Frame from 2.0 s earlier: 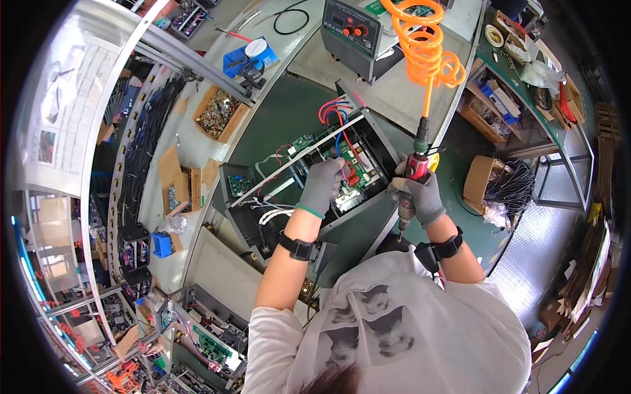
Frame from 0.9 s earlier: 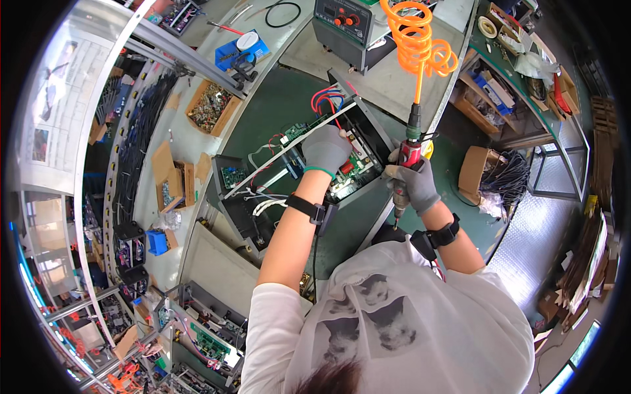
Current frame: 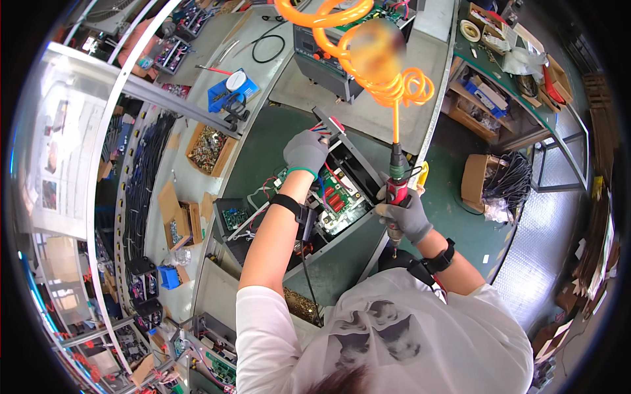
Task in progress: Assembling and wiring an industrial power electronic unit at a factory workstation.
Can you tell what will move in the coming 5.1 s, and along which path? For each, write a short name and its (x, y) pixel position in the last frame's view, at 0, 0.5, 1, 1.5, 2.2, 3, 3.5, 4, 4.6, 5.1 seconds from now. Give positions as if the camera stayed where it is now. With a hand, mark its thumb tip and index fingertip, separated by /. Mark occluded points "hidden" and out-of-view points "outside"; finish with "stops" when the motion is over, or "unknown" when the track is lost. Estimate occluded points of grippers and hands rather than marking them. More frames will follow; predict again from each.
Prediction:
red pneumatic screwdriver: (396, 195) (395, 195) (399, 192) (398, 191) (400, 192) (402, 190) (395, 157) (364, 174) (353, 189) (351, 174)
blue wire: (320, 181) hidden hidden hidden hidden (318, 170) (321, 168) stops
left hand: (325, 139)/(320, 140) (314, 124)/(309, 132) (339, 187)/(342, 185) (335, 185)/(335, 179) (341, 188)/(345, 188) (316, 196)/(316, 191) (324, 200)/(320, 194) (326, 198)/(327, 192) (323, 195)/(325, 189) (322, 192)/(324, 190)
right hand: (378, 210)/(381, 197) (378, 209)/(381, 198) (380, 206)/(384, 192) (380, 203)/(383, 189) (381, 205)/(383, 176) (385, 204)/(387, 191) (377, 165)/(375, 147) (342, 179)/(347, 159) (327, 199)/(334, 176) (325, 178)/(328, 161)

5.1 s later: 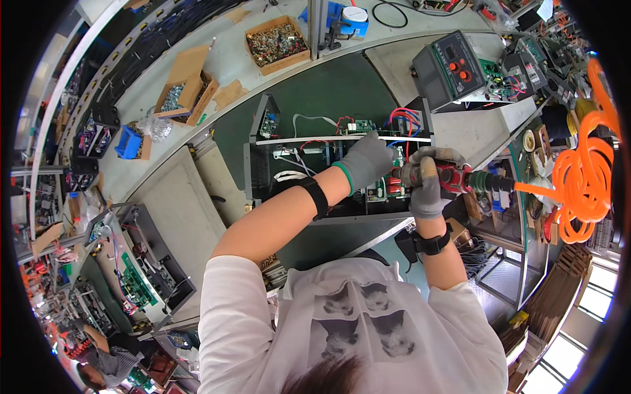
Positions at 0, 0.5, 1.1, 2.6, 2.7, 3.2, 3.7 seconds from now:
red pneumatic screwdriver: (449, 177) (445, 173) (437, 167) (485, 227) (483, 227) (491, 226) (493, 232)
left hand: (375, 166)/(376, 165) (375, 160)/(376, 164) (372, 161)/(373, 161) (389, 205)/(398, 207) (391, 208)/(398, 209) (403, 187)/(411, 206) (401, 157)/(389, 158)
right hand: (424, 163)/(437, 153) (420, 159)/(433, 150) (406, 157)/(419, 147) (487, 222)/(495, 206) (486, 221)/(494, 206) (504, 223)/(507, 208) (501, 226)/(506, 216)

